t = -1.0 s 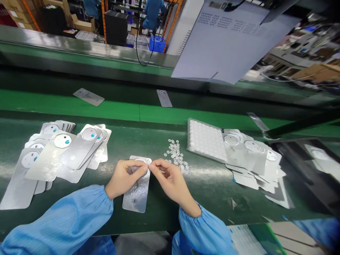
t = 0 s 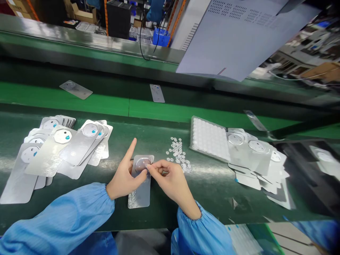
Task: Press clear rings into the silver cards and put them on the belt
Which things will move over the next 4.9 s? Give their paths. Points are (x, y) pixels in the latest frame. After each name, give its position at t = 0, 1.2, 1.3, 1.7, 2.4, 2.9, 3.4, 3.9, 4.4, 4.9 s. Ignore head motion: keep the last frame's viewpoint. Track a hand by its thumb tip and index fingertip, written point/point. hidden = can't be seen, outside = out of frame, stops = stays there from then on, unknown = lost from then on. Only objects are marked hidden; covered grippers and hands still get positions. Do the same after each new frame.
silver card: (141, 183) (60, 90) stops
silver card: (157, 93) (152, 76) (152, 76) (155, 174) (136, 180) (134, 184) (134, 183) (135, 178) (133, 176) (140, 174)
protective film with blue tab: hidden hidden hidden (146, 152) hidden hidden hidden (235, 202) hidden hidden
right hand: (147, 165)/(150, 173) (156, 165)/(148, 175) (159, 163)/(150, 172) (149, 166)/(147, 176) (161, 157)/(153, 157) (146, 165)/(139, 161) (143, 166)/(140, 166) (236, 206)/(231, 206) (159, 220)/(157, 201) (167, 199)/(163, 200)

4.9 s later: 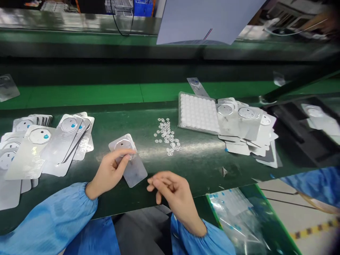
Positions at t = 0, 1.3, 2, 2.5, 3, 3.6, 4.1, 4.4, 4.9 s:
silver card: (129, 161) (138, 173) (133, 173) (106, 131) (74, 80) stops
silver card: (198, 87) (198, 87) (198, 87) (198, 87) (208, 56) (133, 161) (131, 170) (133, 173) (133, 173)
small clear ring: (149, 181) (133, 158) hidden hidden hidden hidden hidden hidden hidden
protective film with blue tab: hidden hidden hidden hidden hidden (134, 144) (136, 150) (137, 154) (138, 157)
left hand: (130, 158)/(133, 149) (136, 166)/(115, 133) (133, 160)/(131, 165) unknown
right hand: (153, 181)/(150, 182) (135, 160)/(133, 165) (141, 155)/(136, 162) (178, 160)/(168, 165) (172, 158)/(163, 167) (135, 165)/(135, 177) (149, 159)/(141, 154) (141, 156)/(136, 154) (144, 158)/(136, 159)

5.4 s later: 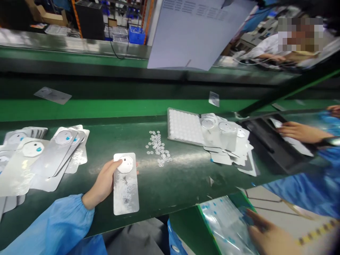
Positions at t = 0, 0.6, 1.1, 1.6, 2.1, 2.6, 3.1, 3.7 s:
silver card: (126, 184) (125, 182) (129, 189) (128, 194) (127, 193) (127, 191) (130, 189) (133, 184)
small clear ring: hidden (163, 161) (134, 169) (137, 172) (137, 172) (137, 172) (138, 171) (135, 166)
left hand: (126, 159)/(132, 161) (126, 160)/(123, 150) (135, 173)/(137, 167) (136, 174)/(140, 170) (134, 175)/(139, 172) (135, 175)/(138, 170) (136, 177)/(137, 165) (135, 174)/(136, 161)
right hand: (243, 207)/(239, 204) (164, 162)/(162, 165) (137, 169)/(134, 176) (135, 174)/(137, 178) (135, 173)/(139, 183) (136, 173)/(139, 182) (138, 172)/(139, 177) (136, 169)/(135, 174)

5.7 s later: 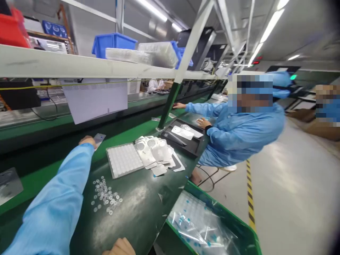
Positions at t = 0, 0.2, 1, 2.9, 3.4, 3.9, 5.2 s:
silver card: (99, 140) (86, 141) outside outside outside outside outside
small clear ring: hidden hidden hidden hidden (115, 220) (100, 253) outside
protective film with blue tab: hidden hidden outside (113, 218) hidden hidden hidden
left hand: (101, 138)/(97, 139) (94, 143)/(87, 149) outside/(56, 253) outside outside/(68, 254) outside/(65, 241) outside

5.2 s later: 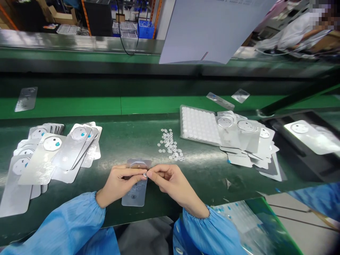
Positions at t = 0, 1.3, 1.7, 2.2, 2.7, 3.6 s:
silver card: (136, 186) (130, 182) (135, 110) (136, 102) stops
silver card: (70, 147) (70, 147) (69, 148) (126, 165) (136, 176) (135, 182)
protective film with blue tab: (83, 135) (83, 135) (102, 140) (127, 147) (132, 153) (140, 163)
left hand: (146, 177)/(150, 172) (144, 164)/(138, 167) (86, 139)/(75, 132) (131, 152)/(129, 136) (144, 161)/(139, 166) (138, 158)/(145, 163)
right hand: (145, 174)/(146, 180) (142, 172)/(139, 183) (137, 104)/(141, 107) (122, 164)/(131, 175) (150, 167)/(141, 161) (144, 164)/(141, 164)

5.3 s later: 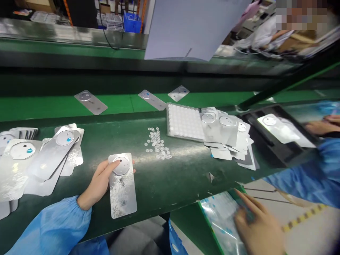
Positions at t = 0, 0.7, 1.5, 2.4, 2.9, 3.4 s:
silver card: (123, 186) (115, 185) (118, 186) (110, 187) (77, 104) (59, 77)
small clear ring: hidden (150, 161) (130, 166) hidden hidden hidden
left hand: (123, 160)/(130, 161) (121, 163)/(122, 151) (131, 173)/(133, 158) (126, 165)/(123, 167) (88, 94)/(75, 85) unknown
right hand: (219, 191)/(216, 184) (150, 157)/(149, 165) (132, 166)/(132, 171) (142, 158)/(132, 166) (145, 160)/(133, 169) (150, 155)/(139, 157)

